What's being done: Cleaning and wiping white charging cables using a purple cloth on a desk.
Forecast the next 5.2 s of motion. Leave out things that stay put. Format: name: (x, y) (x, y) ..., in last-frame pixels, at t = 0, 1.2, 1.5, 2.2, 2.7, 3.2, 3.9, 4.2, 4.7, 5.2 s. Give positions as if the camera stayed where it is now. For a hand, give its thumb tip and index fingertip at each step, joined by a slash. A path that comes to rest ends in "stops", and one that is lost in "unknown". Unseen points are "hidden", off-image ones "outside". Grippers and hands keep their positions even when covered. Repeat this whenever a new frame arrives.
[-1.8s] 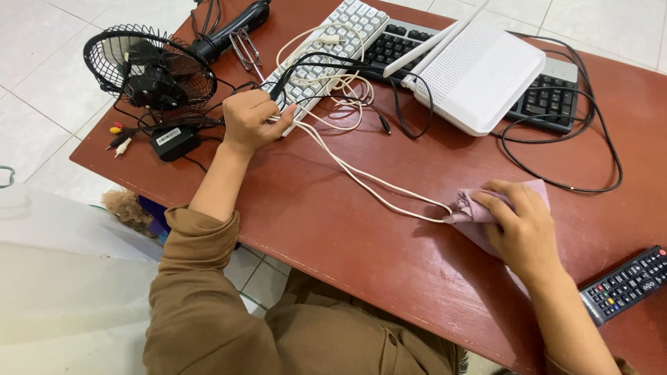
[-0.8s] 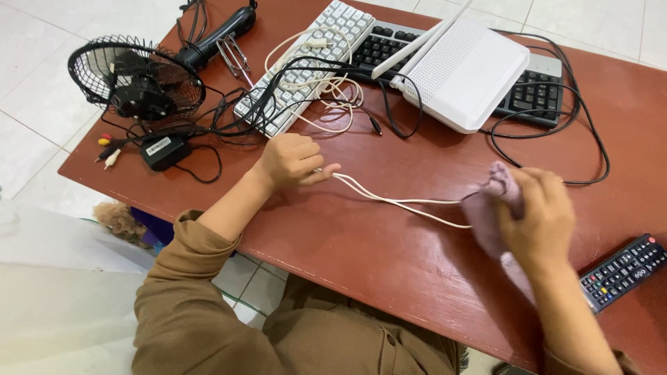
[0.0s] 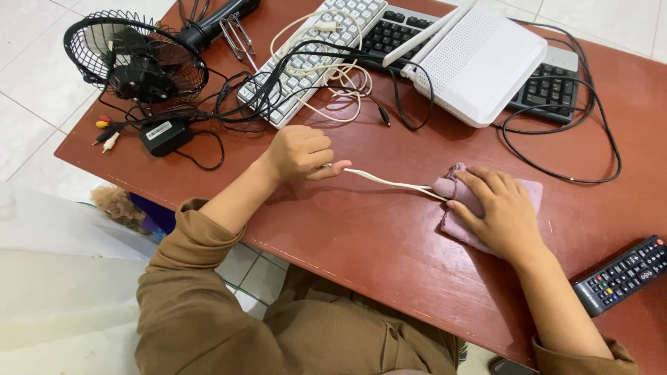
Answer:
white charging cable: (386, 182) (379, 182) (391, 174) (382, 153) (388, 177) (446, 203) (393, 166) (370, 132) (367, 181) (404, 196)
purple cloth: (485, 205) (459, 202) (478, 196) (509, 207) (476, 200) (413, 253) (461, 223) (488, 214) (484, 211) (433, 230)
left hand: (348, 161)/(317, 162) (354, 164)/(324, 161) (355, 165)/(327, 155) (330, 133)/(302, 132) (358, 171)/(334, 153) (393, 225)/(398, 210) (363, 159)/(345, 141) (307, 88)/(285, 85) (337, 117)/(326, 118) (409, 249)/(406, 207)
right hand: (451, 206)/(459, 171) (417, 212)/(415, 183) (439, 210)/(434, 180) (483, 203)/(477, 181) (477, 178)/(485, 158) (400, 241)/(397, 208) (437, 210)/(442, 180) (459, 193)/(464, 176) (463, 189)/(462, 179) (435, 214)/(433, 197)

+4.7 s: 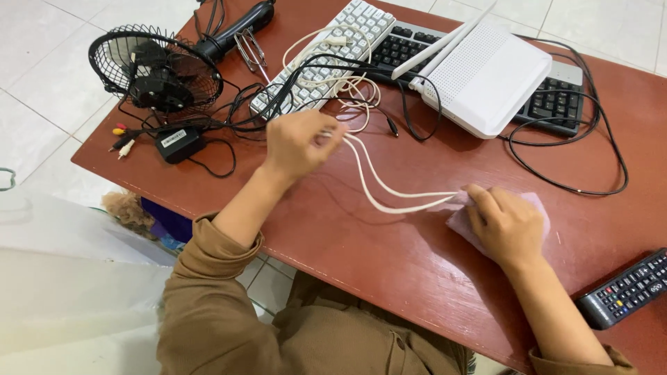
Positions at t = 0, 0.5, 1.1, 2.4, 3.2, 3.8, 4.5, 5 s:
white charging cable: (375, 190) (411, 205) (397, 185) (408, 218) (399, 201) (404, 205) (408, 203) (399, 196)
purple cloth: (490, 221) (439, 239) (474, 227) (442, 254) (461, 241) (478, 231) (473, 246) (465, 254)
left hand: (347, 126)/(337, 128) (416, 257)/(413, 216) (392, 194)/(381, 189) (403, 229)/(389, 221) (393, 210)/(379, 202) (390, 211)/(377, 206) (390, 207)/(379, 201) (386, 202)/(376, 198)
right hand: (469, 199)/(469, 189) (442, 223)/(440, 206) (449, 213)/(450, 194) (463, 217)/(457, 200) (448, 229)/(464, 200) (473, 212)/(498, 194) (476, 218)/(476, 202) (461, 238)/(476, 199)

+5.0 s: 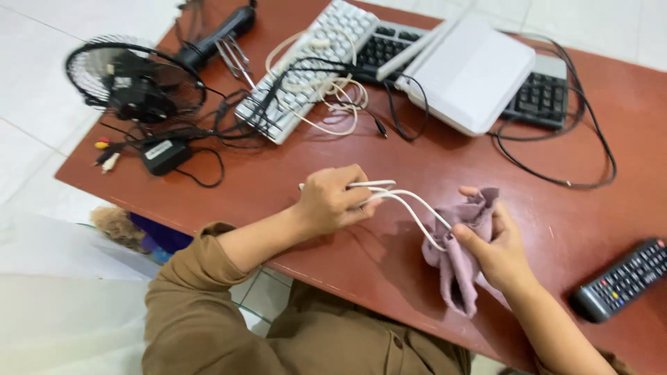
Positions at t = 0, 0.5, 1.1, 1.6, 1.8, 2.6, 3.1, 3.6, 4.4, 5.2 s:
white charging cable: (391, 193) (389, 196) (393, 192) (399, 208) (396, 198) (401, 233) (395, 233) (392, 209) (401, 232) (393, 216)
purple cloth: (461, 248) (475, 242) (473, 248) (439, 267) (453, 263) (473, 233) (422, 265) (452, 273) (433, 259) (436, 268)
left hand: (377, 200)/(367, 197) (378, 204)/(367, 200) (383, 201)/(369, 197) (392, 220)/(380, 213) (390, 210)/(377, 199) (395, 245)/(375, 230) (399, 242)/(378, 234) (395, 214)/(372, 206) (402, 241)/(385, 230) (395, 224)/(376, 213)
right hand: (456, 231)/(468, 191) (466, 215)/(468, 192) (475, 220)/(476, 191) (433, 245)/(437, 202) (441, 239)/(442, 201) (506, 211)/(502, 195) (401, 267)/(420, 216) (428, 268)/(423, 235) (433, 261)/(446, 194) (419, 265)/(418, 219)

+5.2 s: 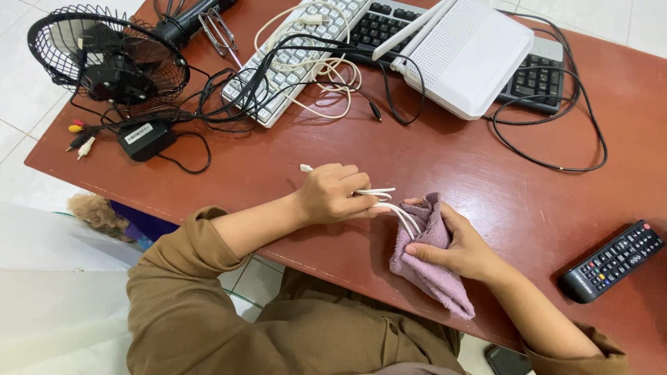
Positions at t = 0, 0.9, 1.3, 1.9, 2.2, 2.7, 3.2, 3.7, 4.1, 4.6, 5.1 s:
white charging cable: (384, 203) (374, 178) (362, 149) (367, 158) (381, 196) (382, 186) (375, 178) (385, 195) (386, 222) stops
purple cloth: (425, 255) (427, 263) (425, 267) (441, 227) (433, 233) (413, 250) (436, 244) (439, 235) (433, 239) (440, 224) (423, 233)
left hand: (385, 211)/(366, 200) (375, 187)/(357, 178) (354, 156)/(343, 152) (356, 165)/(350, 158) (382, 203)/(366, 197) (379, 189)/(358, 187) (373, 181)/(356, 176) (377, 205)/(360, 196) (380, 236)/(362, 222) (381, 241)/(366, 220) (383, 239)/(368, 228)
right hand: (409, 252)/(408, 206) (410, 264)/(405, 224) (406, 265)/(399, 222) (447, 211)/(450, 191) (432, 233)/(442, 203) (408, 258)/(410, 197) (426, 239)/(426, 193) (431, 228)/(434, 188) (418, 241)/(429, 200) (423, 246)/(402, 228) (418, 252)/(394, 228)

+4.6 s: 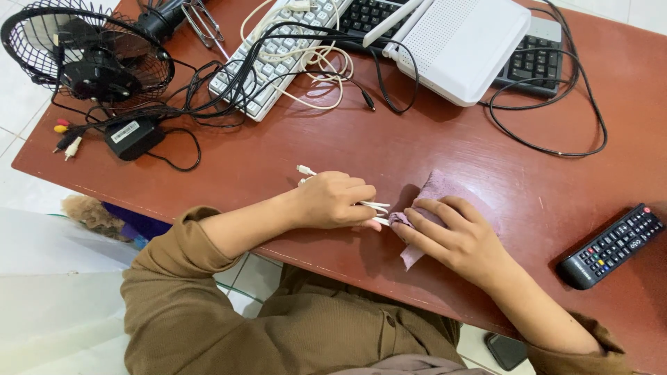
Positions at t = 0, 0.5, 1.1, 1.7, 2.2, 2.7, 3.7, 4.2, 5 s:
white charging cable: (375, 211) (377, 214) (373, 214) (377, 211) (396, 199) (415, 195) (409, 181) (402, 170) (387, 147)
purple cloth: (436, 214) (419, 223) (405, 228) (410, 229) (427, 224) (436, 226) (442, 231) (448, 225) (435, 195)
left hand: (376, 233)/(361, 213) (379, 231)/(363, 220) (381, 232)/(362, 222) (379, 231)/(366, 214) (389, 217)/(386, 207) (404, 206)/(408, 201) (395, 183)/(407, 181) (388, 170)/(400, 167) (385, 152)/(389, 136)
right hand: (419, 237)/(397, 219) (414, 243)/(389, 219) (398, 241)/(395, 209) (396, 238)/(402, 205) (417, 231)/(418, 210) (421, 234)/(429, 207) (425, 209)/(426, 165) (426, 213)/(432, 171) (425, 210)/(432, 163)

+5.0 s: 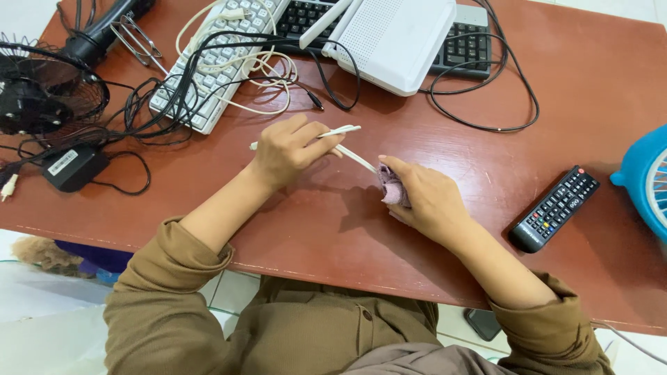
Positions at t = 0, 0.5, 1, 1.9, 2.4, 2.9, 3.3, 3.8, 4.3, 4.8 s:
white charging cable: (342, 146) (345, 144) (351, 153) (357, 174) (363, 166) (371, 175) (375, 170) (378, 193) (369, 148) (385, 190)
purple cloth: (394, 187) (396, 184) (407, 181) (416, 186) (429, 178) (438, 177) (447, 182) (463, 215) (449, 190) (409, 218)
left hand: (340, 151)/(341, 136) (348, 151)/(336, 145) (346, 154)/(339, 152) (360, 200)/(354, 168) (353, 177)/(357, 163) (359, 191)/(350, 178) (357, 190)/(347, 180) (355, 186)/(345, 177) (350, 159)/(341, 155) (367, 194)/(373, 174)
right hand: (387, 203)/(386, 157) (395, 200)/(389, 156) (408, 192)/(400, 151) (412, 187)/(412, 156) (432, 177)/(423, 131) (426, 165)/(430, 133) (447, 154)/(456, 126) (450, 184)/(436, 160) (473, 140)/(471, 118) (412, 193)/(404, 171)

